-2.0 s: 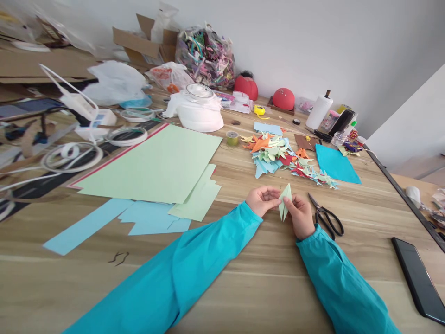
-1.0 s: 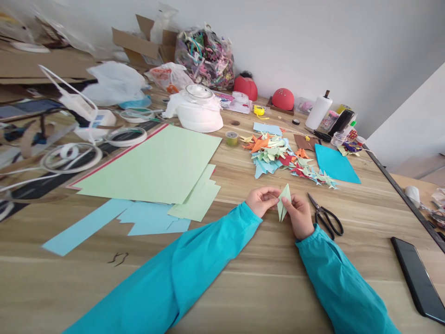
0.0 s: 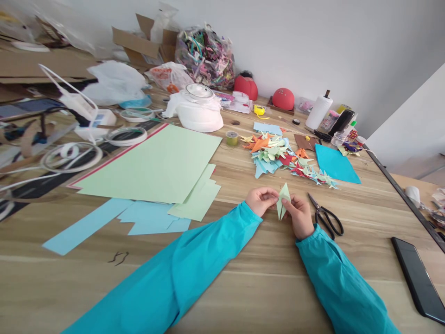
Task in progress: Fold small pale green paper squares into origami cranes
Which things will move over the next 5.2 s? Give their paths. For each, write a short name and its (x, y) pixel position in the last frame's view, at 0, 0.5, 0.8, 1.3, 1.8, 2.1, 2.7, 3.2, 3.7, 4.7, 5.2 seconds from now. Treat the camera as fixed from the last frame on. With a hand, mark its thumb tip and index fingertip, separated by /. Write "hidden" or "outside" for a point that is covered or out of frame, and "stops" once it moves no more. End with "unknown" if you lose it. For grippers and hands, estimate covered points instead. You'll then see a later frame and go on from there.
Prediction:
pale green folded paper crane: (283, 200) (282, 200) (281, 201) (278, 206) (278, 208) (277, 210) (283, 201) (284, 201) (284, 200) (278, 200) (276, 195)
right hand: (283, 200)/(282, 204) (281, 200)/(281, 206) (280, 202)/(282, 208) (276, 204)/(282, 212) (276, 206)/(281, 213) (276, 208)/(281, 214) (283, 200)/(285, 208) (286, 198)/(286, 208) (288, 196)/(285, 210) (280, 208)/(275, 205) (277, 206)/(277, 202)

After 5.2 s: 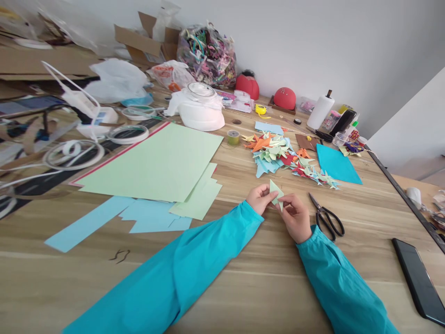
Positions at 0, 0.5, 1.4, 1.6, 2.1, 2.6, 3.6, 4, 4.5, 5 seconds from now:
left hand: (281, 193)/(278, 194) (285, 198)/(279, 192) (288, 207)/(280, 204) (288, 207)/(280, 204) (287, 203)/(280, 197) (287, 204)/(281, 195) (286, 201)/(279, 193) stops
right hand: (278, 206)/(278, 201) (284, 200)/(283, 199) (288, 197)/(290, 201) (288, 197)/(290, 202) (287, 198)/(286, 206) (286, 199)/(287, 208) (285, 199)/(284, 205) (284, 200)/(284, 207) (284, 199)/(284, 207) (281, 201)/(280, 210)

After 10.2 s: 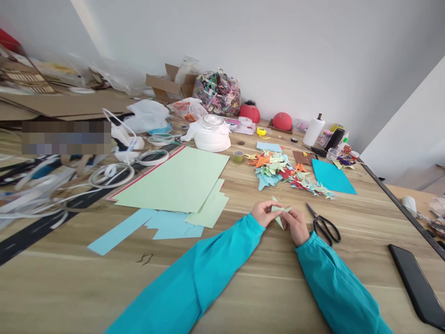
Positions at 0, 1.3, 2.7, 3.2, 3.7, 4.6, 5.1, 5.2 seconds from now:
pale green folded paper crane: (278, 211) (279, 211) (286, 205) (288, 206) (288, 212) (281, 211) stops
left hand: (284, 212)/(282, 207) (285, 214)/(283, 208) (278, 209)/(284, 207) (281, 210)/(283, 206) (283, 210)/(282, 209) (282, 206)/(276, 205) stops
right hand: (282, 210)/(284, 221) (287, 205)/(283, 219) (289, 204)/(288, 210) (293, 202)/(287, 207) (285, 208)/(283, 209) (281, 211)/(280, 214) stops

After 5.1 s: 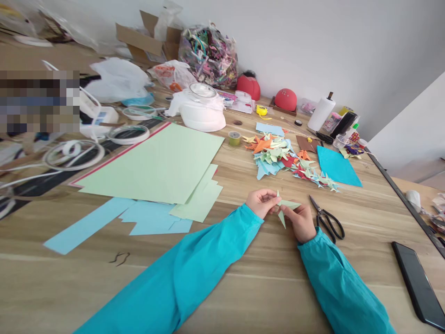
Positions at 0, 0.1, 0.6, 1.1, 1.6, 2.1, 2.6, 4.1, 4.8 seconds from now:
left hand: (284, 198)/(278, 198) (284, 198)/(278, 198) (285, 199)/(279, 200) (287, 202)/(281, 207) (287, 202)/(281, 209) (285, 199)/(283, 207) (287, 203)/(278, 208) (289, 199)/(279, 215) (291, 205)/(281, 218)

